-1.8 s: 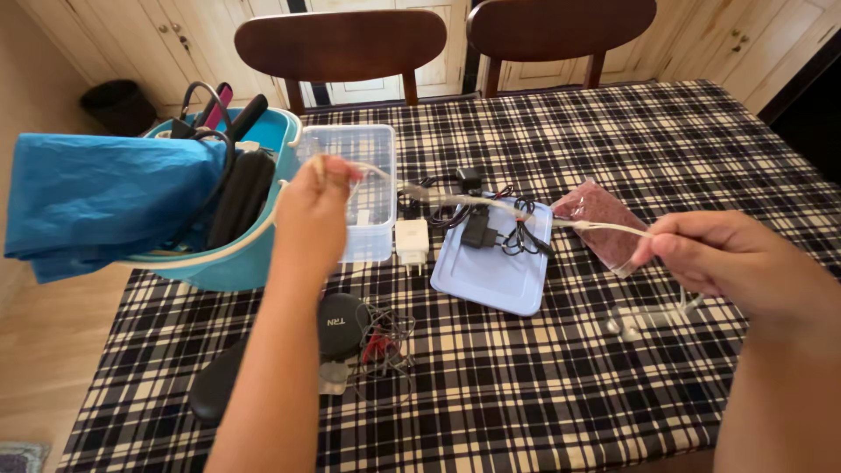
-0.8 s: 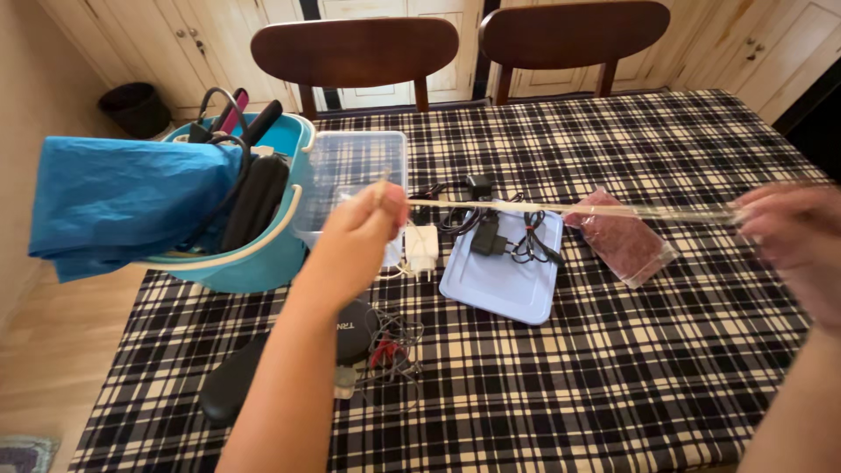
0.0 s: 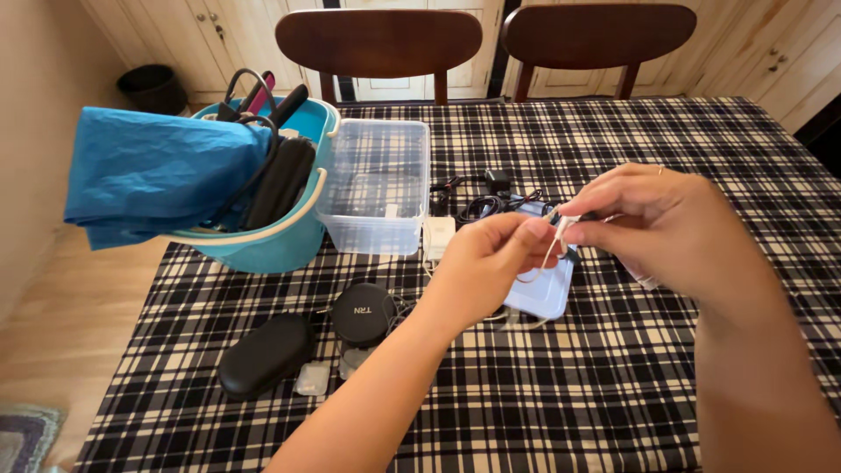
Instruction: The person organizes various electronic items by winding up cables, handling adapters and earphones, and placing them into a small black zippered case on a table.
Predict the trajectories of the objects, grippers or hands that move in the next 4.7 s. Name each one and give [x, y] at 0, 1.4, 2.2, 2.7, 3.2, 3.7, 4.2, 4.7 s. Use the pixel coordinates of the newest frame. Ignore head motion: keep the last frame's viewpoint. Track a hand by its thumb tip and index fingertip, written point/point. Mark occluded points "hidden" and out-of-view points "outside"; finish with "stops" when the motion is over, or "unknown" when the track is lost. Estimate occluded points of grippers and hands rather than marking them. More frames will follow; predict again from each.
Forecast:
white wired earphones: [555, 243] [463, 246] [228, 210] [430, 271] [367, 239] [330, 262] [346, 249] [416, 227]
left hand: [540, 222]/[558, 241] [258, 127]/[280, 135] [64, 131]/[79, 144] [362, 101]/[388, 107] [180, 112]/[209, 122] [59, 164]/[88, 169] [49, 197]/[72, 199] [390, 132]/[411, 137]
right hand: [573, 228]/[568, 209] [599, 272]/[589, 285] [727, 253]/[715, 252] [417, 265]/[394, 194] [476, 285]/[468, 290] [544, 291]/[520, 288] [622, 194]/[613, 194] [420, 160]/[423, 148]

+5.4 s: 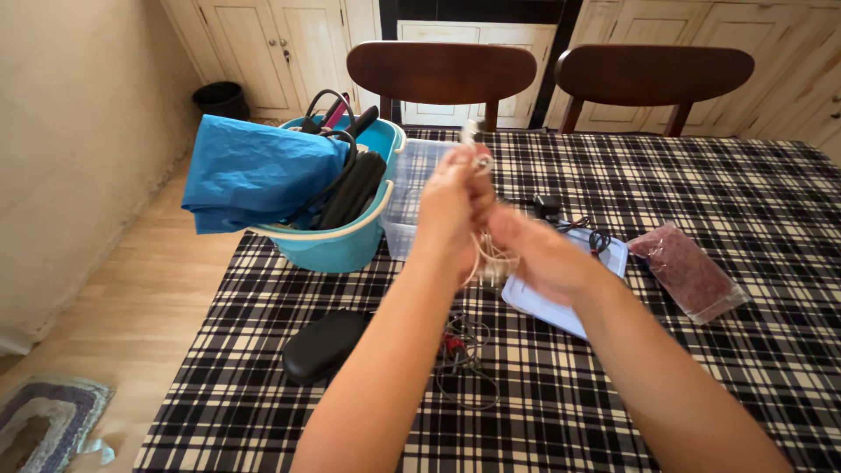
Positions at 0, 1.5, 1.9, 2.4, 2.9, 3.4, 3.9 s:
white wired earphones: [489, 250] [529, 267] [534, 277] [591, 244] [566, 233] [540, 228] [542, 251]
left hand: [463, 153]/[480, 153] [471, 211]/[484, 200] [448, 199]/[464, 219] [553, 281]/[558, 277] [575, 255]/[561, 175] [500, 203]/[521, 216] [537, 205]/[545, 228]
right hand: [490, 214]/[463, 212] [588, 230]/[585, 212] [605, 237]/[601, 235] [633, 148]/[638, 136] [577, 162]/[579, 151] [594, 225]/[589, 197] [585, 246]/[572, 228]

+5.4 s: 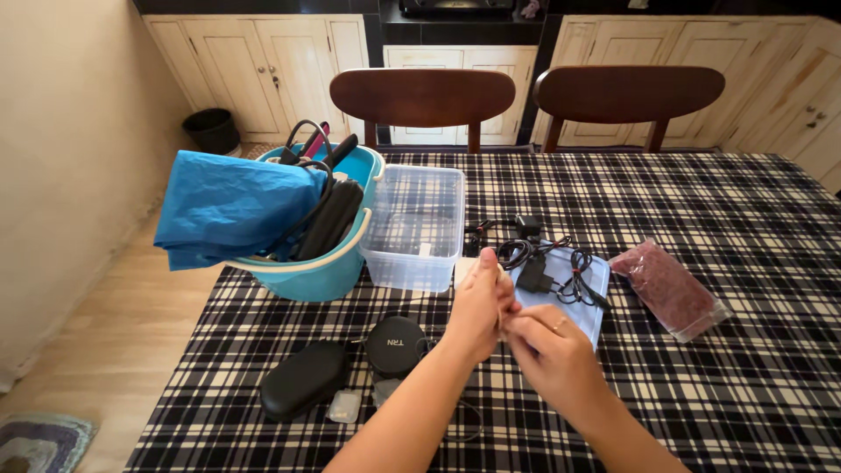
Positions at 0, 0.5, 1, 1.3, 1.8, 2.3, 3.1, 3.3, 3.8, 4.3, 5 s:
white wired earphones: [502, 313] [514, 299] [525, 285] [543, 296] [623, 301] [688, 277] [691, 304] [692, 289] [692, 269] [655, 256] [524, 234]
left hand: [486, 247]/[497, 278] [567, 346]/[533, 300] [538, 292]/[514, 255] [541, 279]/[571, 305] [632, 295]/[631, 316] [689, 288]/[669, 297] [685, 311]/[670, 308] [688, 296]/[675, 300] [680, 283]/[674, 284] [660, 270]/[663, 268] [528, 244]/[538, 263]
right hand: [507, 332]/[508, 325] [533, 298]/[530, 268] [530, 290]/[526, 268] [564, 283]/[553, 276] [643, 288]/[635, 282] [726, 318]/[722, 319] [720, 325]/[723, 327] [737, 314]/[732, 319] [724, 307]/[728, 312] [723, 286]/[694, 267] [595, 330]/[594, 338]

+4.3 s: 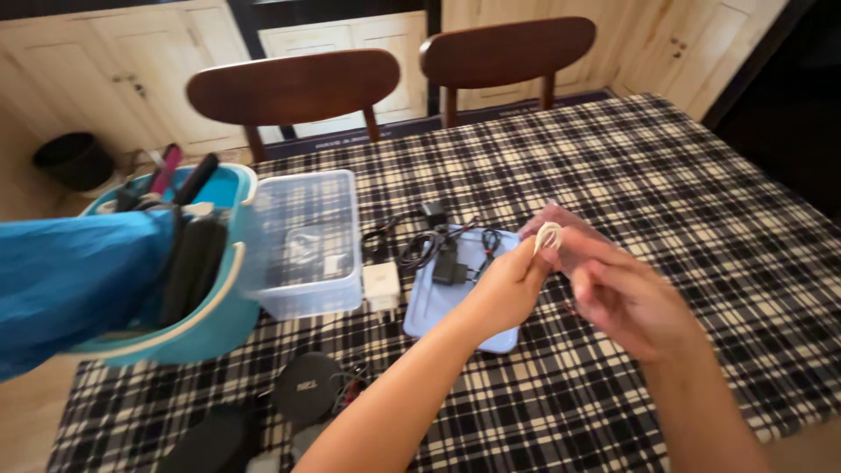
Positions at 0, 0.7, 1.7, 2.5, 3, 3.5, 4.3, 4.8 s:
white wired earphones: [547, 238] [406, 246] [424, 262] [466, 336] [456, 341] [458, 334] [458, 295] [458, 295]
thin gray wired earphones: [352, 386] [352, 386] [352, 386] [352, 386] [352, 386] [352, 386] [352, 386] [378, 406]
red cable tie band: hidden hidden hidden [487, 316] [478, 305] hidden hidden [449, 291]
left hand: [551, 254]/[555, 249] [416, 254]/[430, 272] [430, 277]/[447, 298] [489, 355]/[477, 323] [476, 315]/[472, 313] [478, 307]/[474, 308] [282, 403]/[288, 385] outside/[278, 461]
right hand: [608, 260]/[581, 245] [489, 342]/[493, 345] [477, 393]/[486, 407] [504, 325]/[498, 314] [492, 303]/[487, 299] [483, 288]/[483, 276] [394, 338]/[391, 330] [377, 369]/[372, 366]

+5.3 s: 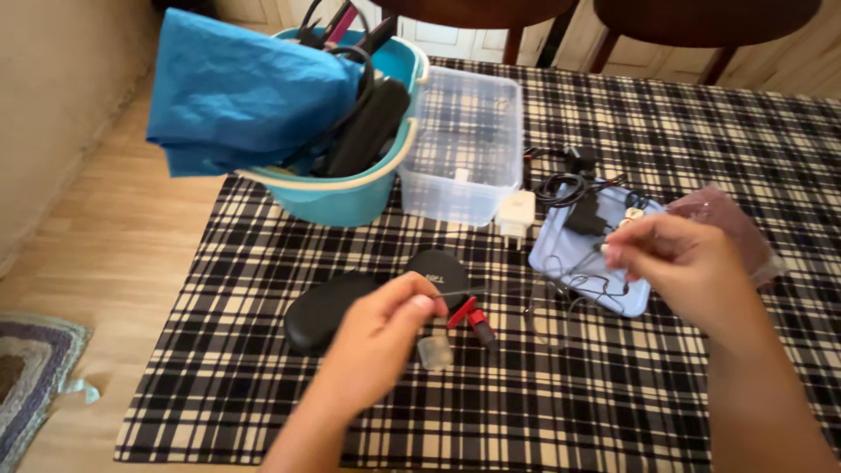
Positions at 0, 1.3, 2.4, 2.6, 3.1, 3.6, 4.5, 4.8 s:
thin gray wired earphones: [572, 289] [526, 316] stops
black oval zippered case: [326, 311] [388, 292] [427, 262] [380, 246] [370, 268] [353, 248] [433, 338] [362, 283]
left hand: [428, 300]/[440, 312] [399, 347]/[377, 251] [410, 248]/[407, 220] [374, 233]/[361, 192] [374, 261]/[351, 220] [333, 245]/[303, 236] [415, 391]/[434, 271] [367, 320]/[351, 241]
right hand: [616, 245]/[609, 238] [415, 295]/[392, 254] [448, 370]/[444, 358] [475, 279]/[470, 269] [391, 296]/[387, 237] [393, 288]/[404, 252] [436, 217]/[436, 210] [436, 380]/[413, 338]

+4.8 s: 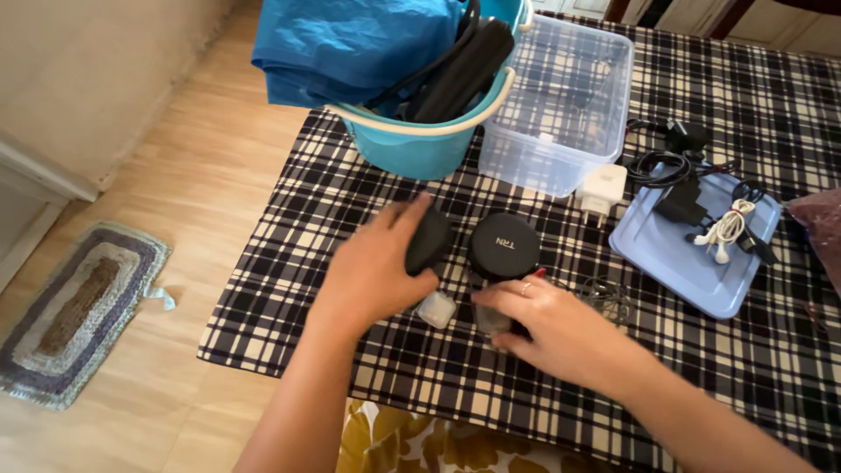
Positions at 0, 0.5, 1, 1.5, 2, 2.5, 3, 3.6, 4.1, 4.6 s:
thin gray wired earphones: [605, 301] [605, 301] [605, 301] [605, 301] [605, 301] [605, 301] [605, 301] [576, 336] [632, 276] [639, 280]
black oval zippered case: [426, 239] [402, 254] stops
small clear ear tip box: [491, 317] [544, 305] [540, 304] [505, 314] [497, 316] [505, 319] [532, 302] [571, 280] stops
small black and green ear tip: hidden hidden hidden hidden hidden hidden [660, 247] [664, 281] [635, 277] [628, 282]
left hand: [429, 276]/[422, 195] [535, 318]/[545, 278] [537, 342]/[536, 280] [506, 342]/[501, 306] [482, 350]/[478, 318] [495, 349]/[483, 319] [576, 291]/[576, 285] [621, 284]/[627, 266] [628, 287]/[629, 270] [638, 288]/[633, 277]
right hand: [493, 344]/[474, 300] [546, 333]/[543, 295] [540, 323]/[522, 290] [519, 318]/[503, 297] [529, 316]/[510, 306] [517, 331]/[517, 320] [674, 258]/[660, 243] [676, 290]/[671, 276] [647, 286]/[642, 274] [651, 285]/[645, 276]

